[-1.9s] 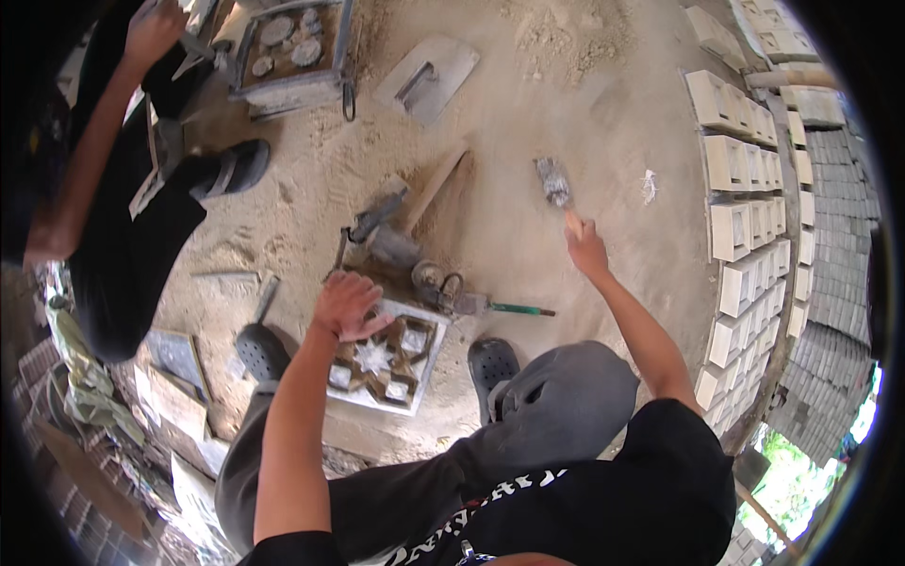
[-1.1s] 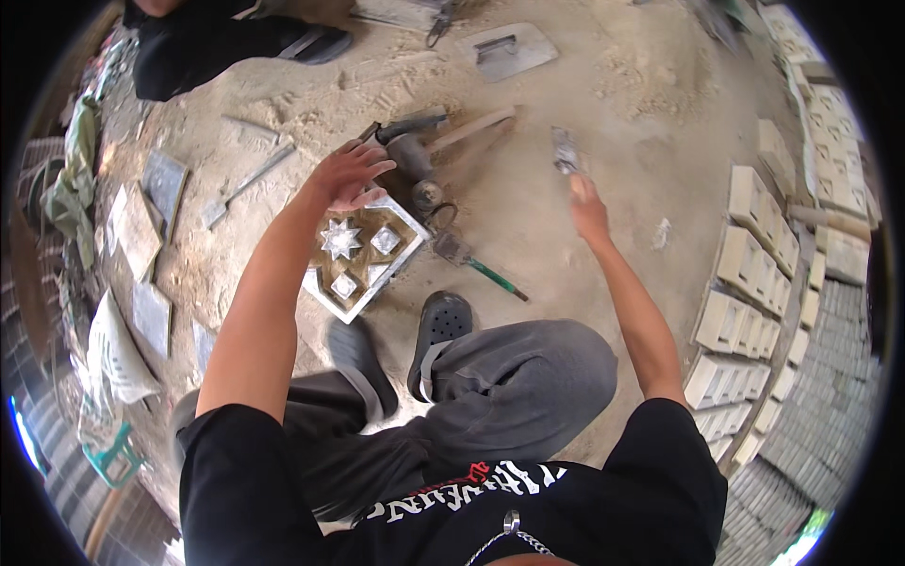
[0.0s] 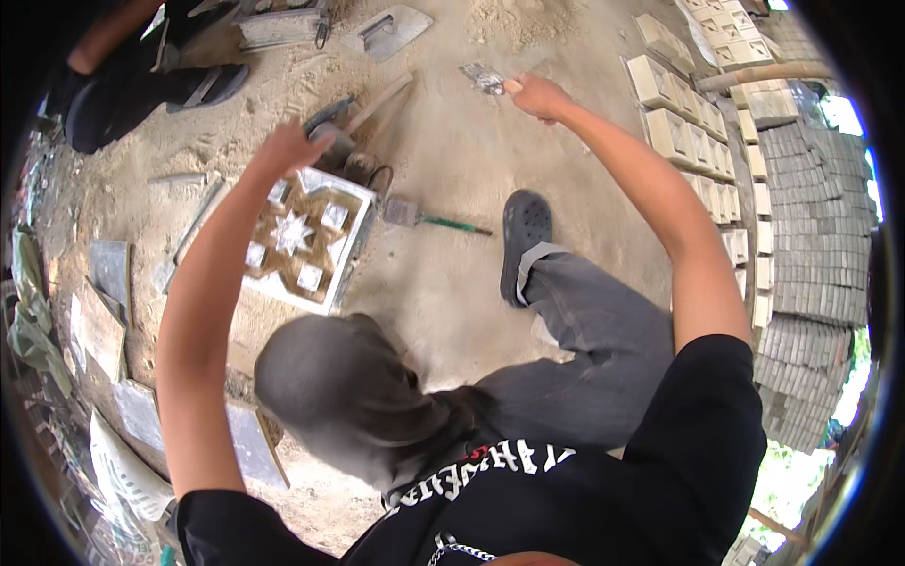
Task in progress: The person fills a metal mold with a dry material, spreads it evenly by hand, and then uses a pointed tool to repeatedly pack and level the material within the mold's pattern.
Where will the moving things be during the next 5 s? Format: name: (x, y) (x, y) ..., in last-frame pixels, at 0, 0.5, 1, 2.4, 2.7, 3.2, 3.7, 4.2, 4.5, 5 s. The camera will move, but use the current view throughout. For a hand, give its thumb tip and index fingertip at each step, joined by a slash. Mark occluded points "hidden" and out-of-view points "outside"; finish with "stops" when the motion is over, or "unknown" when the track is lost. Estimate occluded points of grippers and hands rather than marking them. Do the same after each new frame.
wooden-handled trowel: (498, 85) (546, 68) (522, 36) (426, 61) (368, 124) (306, 198) (307, 225) (293, 165) (358, 126) (536, 56)
left hand: (334, 139)/(292, 119) (317, 219)/(266, 170) (302, 236)/(233, 213) (240, 231)/(197, 235) (282, 251)/(213, 245) (314, 258)/(237, 247) (317, 257)/(239, 265) (346, 240)/(288, 213) (325, 230)/(277, 209) (322, 239)/(271, 217)
right hand: (511, 89)/(517, 88) (556, 78)/(556, 73) (535, 40)/(531, 37) (479, 68)/(463, 53) (425, 109)/(398, 96) (353, 181)/(321, 180) (351, 198)/(319, 209) (347, 154)/(313, 154) (409, 122)/(376, 111) (545, 59)/(547, 60)

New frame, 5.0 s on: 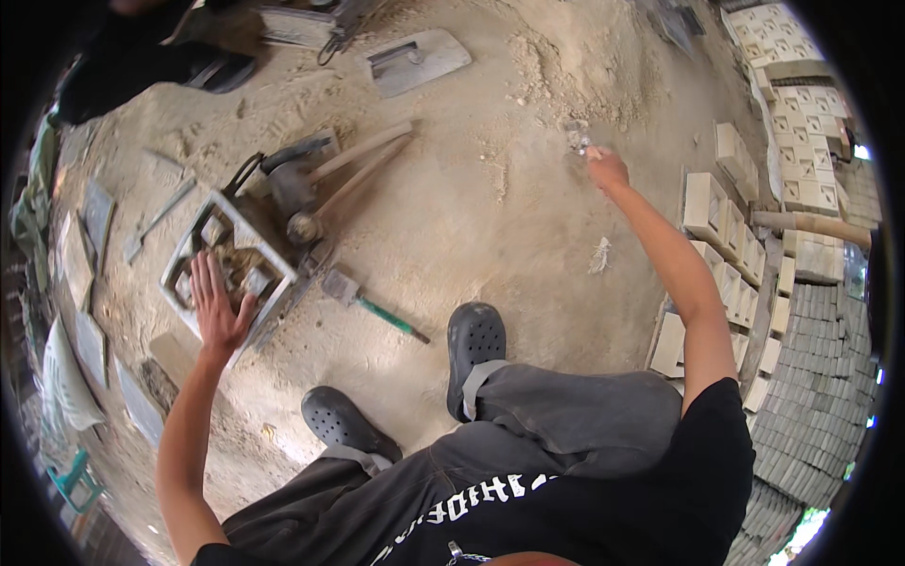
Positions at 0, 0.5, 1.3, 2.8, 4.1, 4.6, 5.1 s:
wooden-handled trowel: (583, 144) (575, 97) (557, 83) (226, 214) (248, 260) (236, 329) (248, 238)
right hand: (590, 152)/(595, 153) (584, 97)/(588, 100) (555, 83)/(561, 88) (271, 225)/(244, 208) (300, 248)/(266, 252) (278, 310)/(248, 325) (312, 227)/(275, 229)

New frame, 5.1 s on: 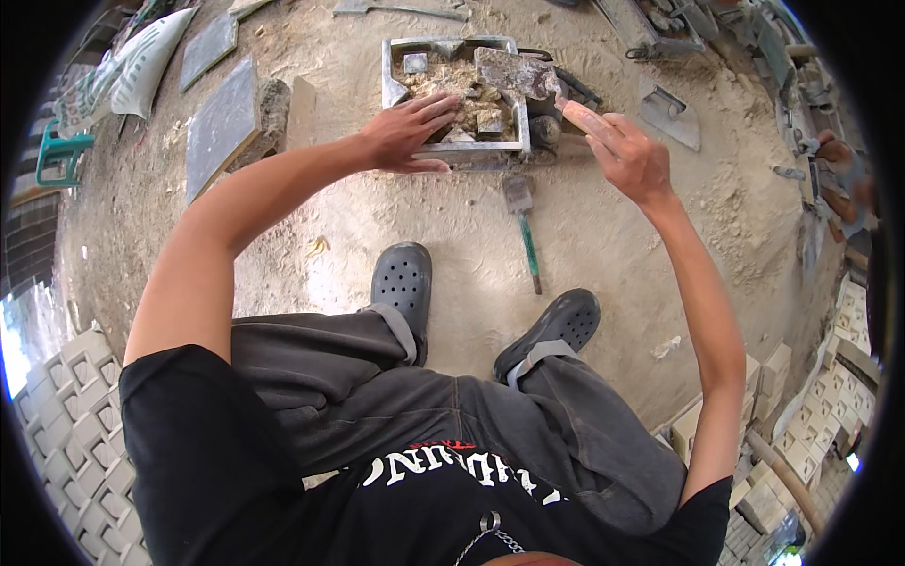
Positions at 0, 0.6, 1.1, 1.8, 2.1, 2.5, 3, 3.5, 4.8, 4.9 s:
wooden-handled trowel: (549, 93) (504, 111) (503, 112) (519, 134) (646, 127) (714, 232) (728, 202) (708, 216) (553, 135) (555, 135)
left hand: (444, 167)/(454, 107) (404, 150)/(408, 92) (423, 156)/(423, 86) (448, 158)/(435, 109) (468, 158)/(471, 102) (485, 174)/(498, 112) (516, 170)/(501, 104) (480, 139)/(467, 68) (510, 157)/(495, 107) (511, 167)/(506, 121)
right hand: (596, 139)/(582, 112) (554, 146)/(523, 125) (568, 137)/(528, 124) (574, 177)/(547, 149) (663, 177)/(671, 155) (718, 235)/(713, 242) (732, 202)/(727, 213) (709, 249)/(711, 240) (579, 177)/(570, 142) (579, 179)/(570, 144)

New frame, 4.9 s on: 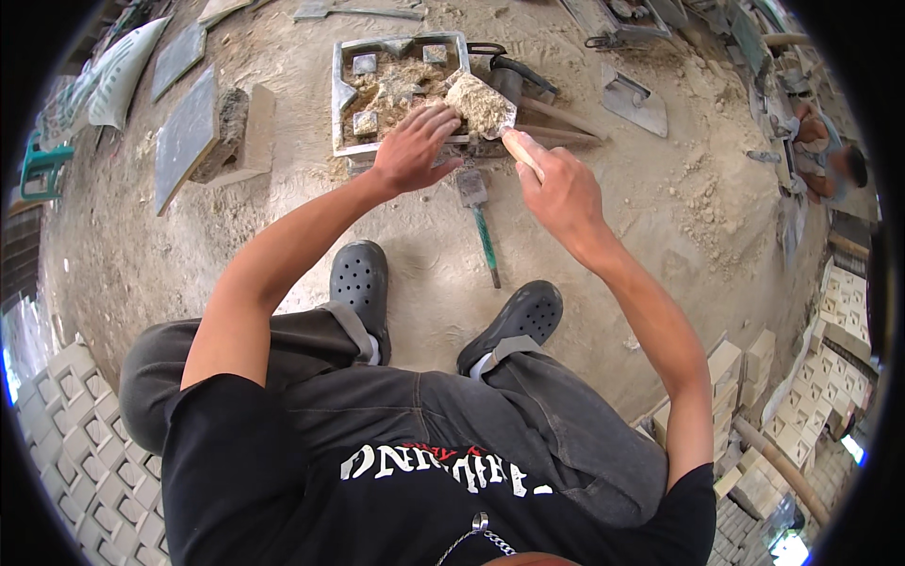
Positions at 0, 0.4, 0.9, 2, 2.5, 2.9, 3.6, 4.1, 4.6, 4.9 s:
wooden-handled trowel: (499, 125) (496, 96) (483, 56) (415, 40) (437, 38) (517, 43) (498, 89) (502, 99) (523, 110) (508, 93)
left hand: (462, 160)/(456, 115) (462, 118)/(434, 70) (438, 31)/(447, 22) (340, 37)/(353, 30) (377, 57)/(361, 32) (444, 98)/(448, 58) (469, 209)/(497, 164) (413, 150)/(416, 100) (431, 131)/(449, 90) (388, 85)/(389, 50)
right hand: (527, 167)/(516, 132) (527, 120)/(520, 95) (502, 93)/(500, 67) (463, 67)/(440, 44) (484, 62)/(449, 46) (551, 82)/(540, 58) (520, 134)/(511, 99) (528, 145)/(527, 113) (553, 157)/(553, 127) (546, 135)/(535, 105)

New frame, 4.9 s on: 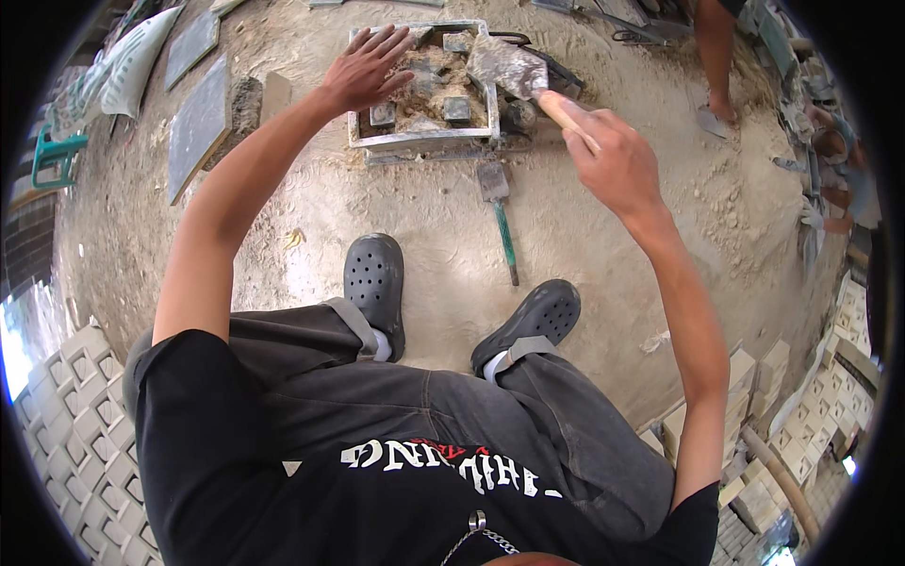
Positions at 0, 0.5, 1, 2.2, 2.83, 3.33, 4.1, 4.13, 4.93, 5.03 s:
wooden-handled trowel: (534, 88) (519, 55) (531, 72) (562, 84) (603, 211) (603, 200) (588, 180) stops
green-handled metal tamper: (503, 222) (503, 222) (503, 222) (503, 222) (503, 222) (503, 222) (530, 205) (537, 204) (500, 88) (495, 71)
left hand: (410, 74)/(411, 38) (440, 112)/(405, 113) (496, 113)/(460, 85) (461, 68)/(431, 44) (425, 65)/(410, 28) (435, 111)/(432, 62) (411, 113)/(394, 62) (407, 109)/(386, 58) (433, 117)/(408, 64) (431, 113)/(406, 64)
right hand: (574, 134)/(562, 101) (567, 97)/(543, 70) (578, 114)/(562, 83) (596, 134)/(593, 105) (621, 249)/(633, 222) (599, 224)/(606, 201) (535, 223)/(546, 221) (544, 222)/(554, 218) (541, 115)/(541, 120) (529, 81)/(527, 93)

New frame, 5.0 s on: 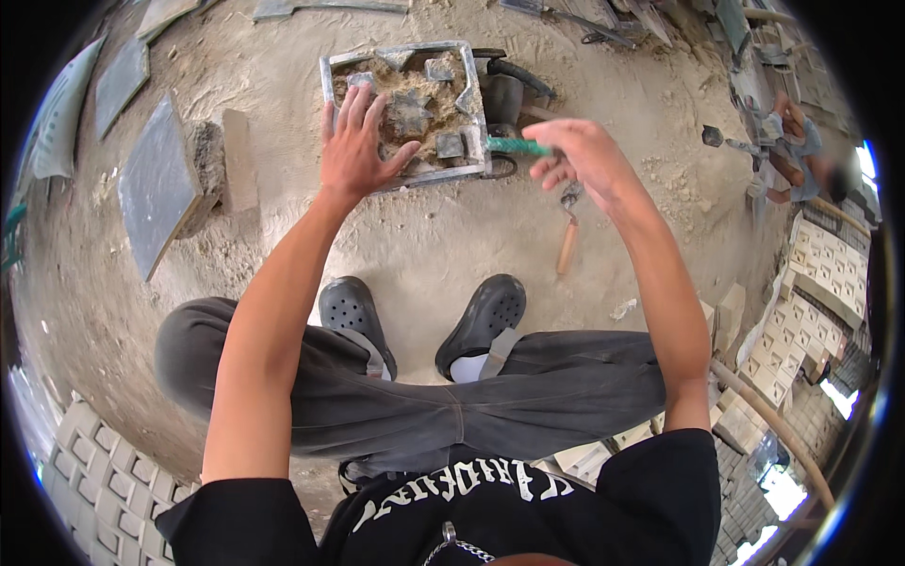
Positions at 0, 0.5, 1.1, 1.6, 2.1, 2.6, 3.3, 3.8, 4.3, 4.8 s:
green-handled metal tamper: (520, 146) (536, 144) (505, 128) (503, 110) (512, 139) (500, 123) (486, 109) (482, 113) (497, 142) (489, 170)
left hand: (416, 147)/(383, 94) (416, 155)/(387, 97) (407, 145)/(391, 99) (402, 136)/(381, 94) (400, 137)/(380, 95) (403, 141)/(378, 96) stops
right hand: (534, 134)/(525, 137) (558, 68)/(560, 126) (504, 66)/(508, 113) (493, 74)/(501, 118) (530, 80)/(533, 125) (499, 68)/(492, 114) (483, 68)/(491, 113) (470, 73)/(479, 115) (534, 85)/(512, 113) (520, 136)/(528, 165)

